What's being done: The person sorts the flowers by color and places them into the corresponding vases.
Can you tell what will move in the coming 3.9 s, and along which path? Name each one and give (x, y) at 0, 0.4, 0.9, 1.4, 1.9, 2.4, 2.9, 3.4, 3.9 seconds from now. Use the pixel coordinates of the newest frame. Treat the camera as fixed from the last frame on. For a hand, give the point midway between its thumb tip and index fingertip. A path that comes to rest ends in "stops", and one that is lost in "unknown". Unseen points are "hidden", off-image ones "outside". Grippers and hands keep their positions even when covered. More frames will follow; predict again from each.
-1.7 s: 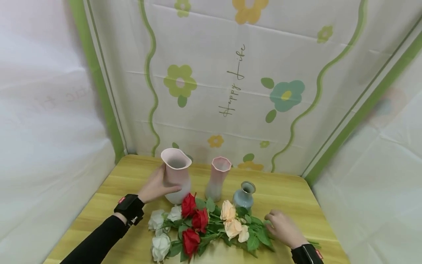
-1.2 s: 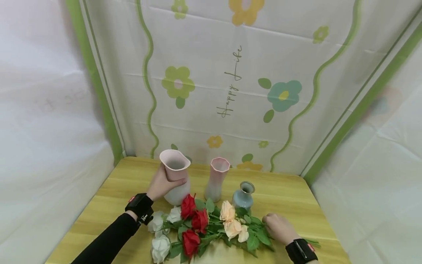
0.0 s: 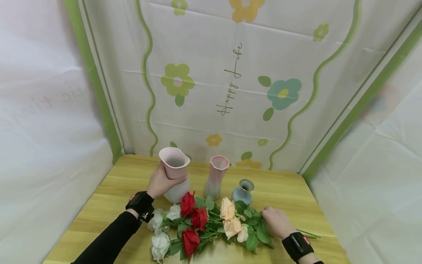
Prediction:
peach rose: (229, 209) (230, 206) (227, 199) (234, 183) (258, 164) (287, 153) (311, 145) (325, 148) (331, 158)
right hand: (266, 222) (267, 217) (264, 207) (261, 195) (270, 186) (276, 180) (278, 180) (274, 171) (274, 164)

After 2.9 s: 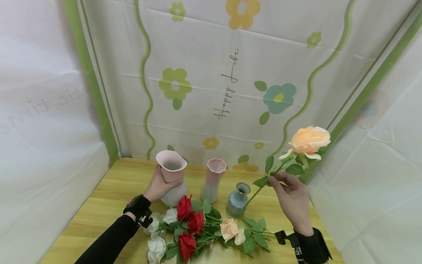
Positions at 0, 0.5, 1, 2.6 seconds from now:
peach rose: (305, 147) (319, 151) (324, 161) hidden
right hand: (273, 182) (270, 174) (270, 166) unknown

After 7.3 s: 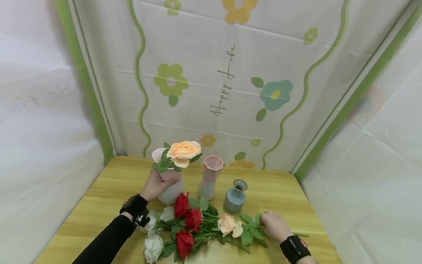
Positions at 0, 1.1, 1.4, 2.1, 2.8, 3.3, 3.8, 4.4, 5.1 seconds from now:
peach rose: (229, 225) (228, 221) (226, 218) (222, 215) (214, 212) (214, 202) (215, 197) (220, 185) (261, 157)
right hand: (268, 225) (265, 224) (265, 226) (259, 224) (252, 219) (250, 214) (249, 211) (248, 205) (257, 199)

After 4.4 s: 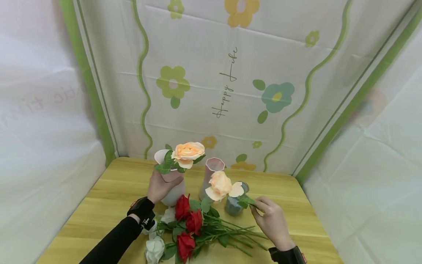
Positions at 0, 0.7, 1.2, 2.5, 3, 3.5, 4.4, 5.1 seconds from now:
peach rose: (223, 187) (263, 159) (291, 153) (310, 180) (309, 173) (301, 167) (268, 150) (204, 134)
right hand: (250, 207) (259, 201) (268, 198) (265, 198) (261, 190) (245, 175) (214, 163) (185, 155)

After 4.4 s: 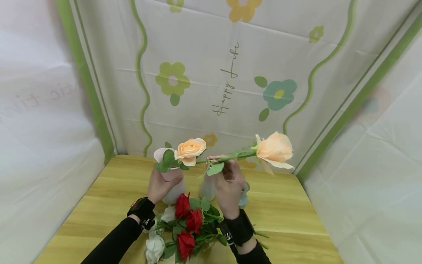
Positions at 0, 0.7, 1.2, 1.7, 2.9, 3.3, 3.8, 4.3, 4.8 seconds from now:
peach rose: (270, 150) (205, 133) (206, 132) (201, 131) (199, 117) (195, 126) (195, 111) (182, 129) (174, 132)
right hand: (214, 163) (184, 155) (184, 154) (180, 153) (178, 145) (176, 146) (177, 146) (172, 159) (170, 161)

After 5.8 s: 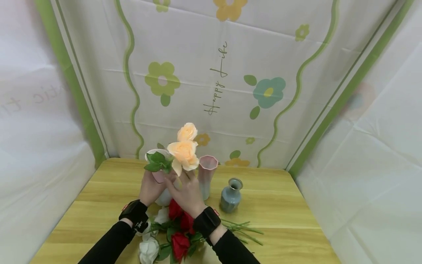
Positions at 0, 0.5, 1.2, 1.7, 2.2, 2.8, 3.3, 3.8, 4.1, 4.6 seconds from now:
left hand: (168, 168) (166, 169) (165, 169) (159, 176) (188, 202) (199, 182) (207, 171) (210, 167) stops
right hand: (166, 176) (185, 199) (213, 212) (223, 219) (224, 223) (218, 232) (219, 234) (223, 231) stops

